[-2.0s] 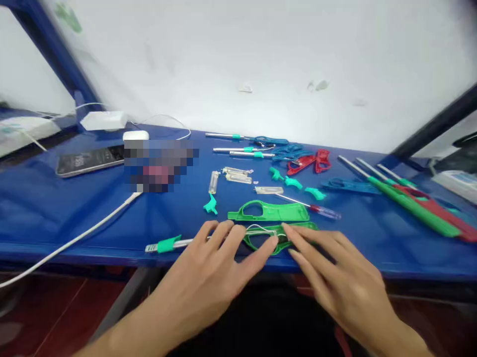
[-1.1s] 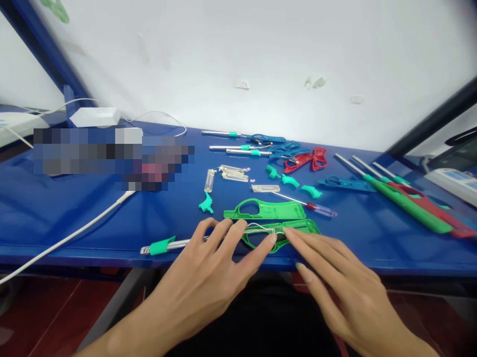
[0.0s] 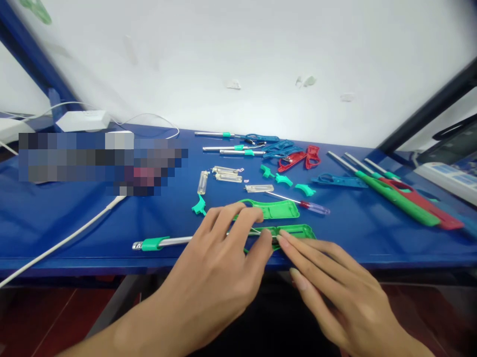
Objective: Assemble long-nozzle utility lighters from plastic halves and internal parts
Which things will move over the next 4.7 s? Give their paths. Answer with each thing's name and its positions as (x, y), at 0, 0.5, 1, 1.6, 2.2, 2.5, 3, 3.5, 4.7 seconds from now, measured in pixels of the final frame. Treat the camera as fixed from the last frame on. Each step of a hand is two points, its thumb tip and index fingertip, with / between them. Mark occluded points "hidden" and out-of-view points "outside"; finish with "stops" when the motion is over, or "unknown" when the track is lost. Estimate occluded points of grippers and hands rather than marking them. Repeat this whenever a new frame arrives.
metal nozzle tube with wires: (183, 240) (186, 237) (187, 234) (186, 236) (187, 238) (182, 238) (200, 238) (152, 243) (152, 243)
teal nozzle sleeve: (152, 244) (151, 240) (151, 237) (152, 239) (156, 241) (164, 236) (196, 238) (193, 235) hidden
clear plastic fuel tank: (203, 182) (203, 182) (203, 182) (203, 182) (203, 182) (203, 182) (203, 182) (202, 183) (225, 237)
left hand: (253, 249)/(266, 239) (255, 245)/(263, 248) (251, 241)/(263, 244) (248, 247)/(265, 248) (155, 225)/(170, 214) (161, 242)/(165, 245) (193, 232)/(200, 217) (204, 177)/(200, 161) (229, 243)/(244, 217)
right hand: (298, 273)/(278, 244) (297, 276)/(283, 242) (297, 273)/(284, 241) (298, 271)/(283, 241) (297, 273)/(281, 248) (296, 274)/(282, 252) (294, 271)/(281, 247) (322, 247)/(313, 230) (243, 178)/(247, 183)

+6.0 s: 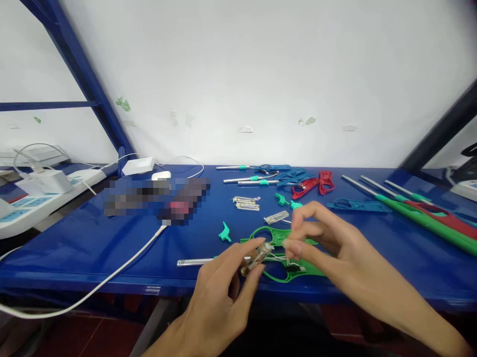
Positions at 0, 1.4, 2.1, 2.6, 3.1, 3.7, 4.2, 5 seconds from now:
clear plastic fuel tank: (256, 259) (256, 258) (253, 258) (254, 257) (257, 258) (265, 257) (267, 262) (264, 258)
small white valve lever: (285, 243) (273, 226) (264, 239) (272, 244) (275, 249) (275, 256) (273, 259) (269, 256)
left hand: (259, 267)/(268, 240) (260, 265)/(270, 242) (259, 263)/(269, 242) (259, 265)/(268, 244) (259, 265)/(269, 245) (256, 267)/(277, 244) (251, 270)/(277, 246) (247, 272)/(271, 245)
right hand: (285, 237)/(291, 234) (278, 224)/(266, 225) (272, 237)/(259, 239) (274, 242)/(272, 242) (277, 241)/(282, 250) (276, 246)/(288, 250) (274, 259)/(300, 258) (275, 250)/(293, 260)

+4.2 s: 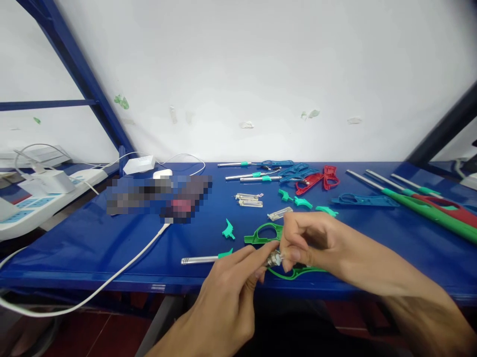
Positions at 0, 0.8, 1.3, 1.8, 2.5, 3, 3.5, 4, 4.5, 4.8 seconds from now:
clear plastic fuel tank: (271, 260) (268, 256) (267, 255) (263, 251) (259, 253) (317, 265) (322, 248) (340, 256) (324, 254) (326, 249)
small white valve lever: (279, 257) (275, 254) (273, 252) (271, 244) (261, 241) (303, 249) (310, 244) (310, 247) (310, 250) (309, 246)
left hand: (255, 268)/(282, 244) (251, 270)/(275, 242) (250, 270)/(275, 246) (251, 262)/(273, 245) (258, 259)/(259, 233) (308, 260)/(307, 254) (293, 247)/(291, 268) (289, 265)/(301, 272) (289, 244)/(296, 250) (291, 246)/(300, 249)
right hand: (279, 256)/(306, 255) (280, 248)/(299, 258) (271, 253)/(278, 252) (286, 223)/(287, 238) (338, 247)/(332, 252) (314, 273)/(302, 252) (335, 251)/(319, 248) (335, 253)/(317, 251) (334, 250)/(318, 251) (335, 247)/(317, 245)

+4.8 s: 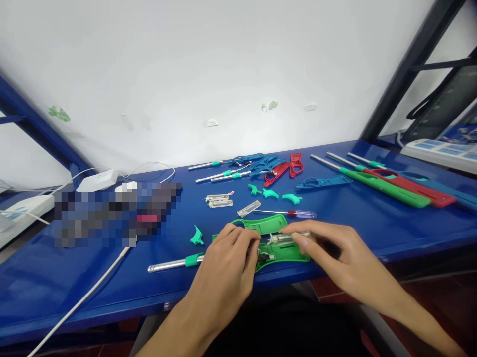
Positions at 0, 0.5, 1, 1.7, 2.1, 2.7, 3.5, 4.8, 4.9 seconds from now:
clear plastic fuel tank: (288, 238) (278, 239) (281, 239) (280, 242) (279, 242) (277, 242) (275, 245) (280, 251) (280, 251)
small white valve lever: (273, 238) (269, 239) (271, 239) (270, 241) (270, 242) (268, 241) (267, 244) (271, 250) (271, 250)
left hand: (256, 242)/(264, 243) (257, 245)/(266, 244) (256, 246)/(266, 247) (256, 247)/(265, 247) (256, 246)/(265, 245) (257, 246)/(265, 245) (259, 247)/(265, 251) (270, 272)/(266, 256) (269, 272)/(266, 256)
right hand: (293, 236)/(281, 235) (288, 237)/(279, 235) (290, 238)/(281, 238) (291, 240)/(278, 237) (290, 241)/(279, 238) (291, 242)/(277, 238) (290, 243)/(276, 241) (295, 250)/(282, 244) (297, 253)/(281, 241)

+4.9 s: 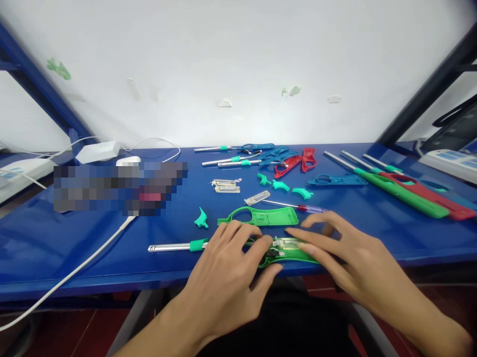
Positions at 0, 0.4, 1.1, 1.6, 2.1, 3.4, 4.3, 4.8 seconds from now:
clear plastic fuel tank: (289, 243) (290, 245) (289, 244) (289, 244) (288, 244) (282, 229) stops
teal plastic trigger: (303, 192) (303, 192) (303, 192) (303, 192) (303, 192) (303, 192) (291, 197) hidden
left hand: (275, 262)/(273, 246) (275, 262)/(278, 249) (277, 264)/(282, 253) (277, 263)/(281, 253) (275, 262)/(279, 236) (259, 250)/(273, 232) (245, 238)/(263, 230) (268, 264)/(299, 258)
right hand: (304, 247)/(287, 234) (303, 248)/(289, 243) (305, 250)/(287, 242) (304, 249)/(288, 242) (301, 245)/(292, 248) (304, 183)/(304, 188) (287, 187)/(292, 194) (285, 229)/(291, 250)

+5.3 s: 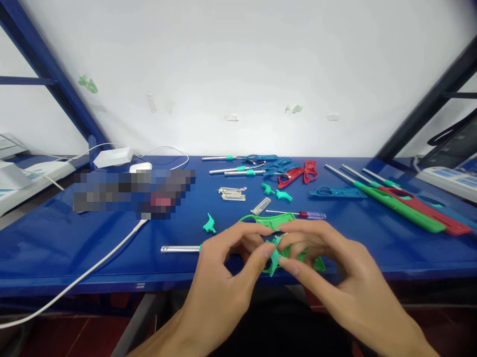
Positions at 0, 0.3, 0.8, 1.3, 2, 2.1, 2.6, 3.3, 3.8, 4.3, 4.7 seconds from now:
green lighter casing half: (291, 258) (291, 258) (291, 258) (291, 258) (291, 258) (291, 258) (291, 258) (281, 258) (280, 258) (279, 259) (282, 261)
teal plastic trigger: (274, 256) (280, 260) (283, 264) (277, 255) (271, 250) (271, 251) (263, 244) (259, 248) stops
left hand: (271, 242)/(277, 240) (281, 246)/(281, 253) (280, 275)/(300, 240) (291, 272)/(286, 248) (272, 260)/(276, 239) (274, 261)/(275, 241) (263, 253)/(262, 239) (257, 256)/(260, 246) (251, 255)/(256, 245) stops
right hand: (281, 258)/(275, 236) (276, 276)/(273, 256) (278, 260)/(290, 272) (285, 259)/(282, 273) (282, 255)/(280, 265) (284, 253)/(281, 266) (293, 252)/(285, 253) (293, 262)/(275, 267) (293, 262)/(275, 262) (292, 261)/(277, 265) (284, 265)/(280, 263)

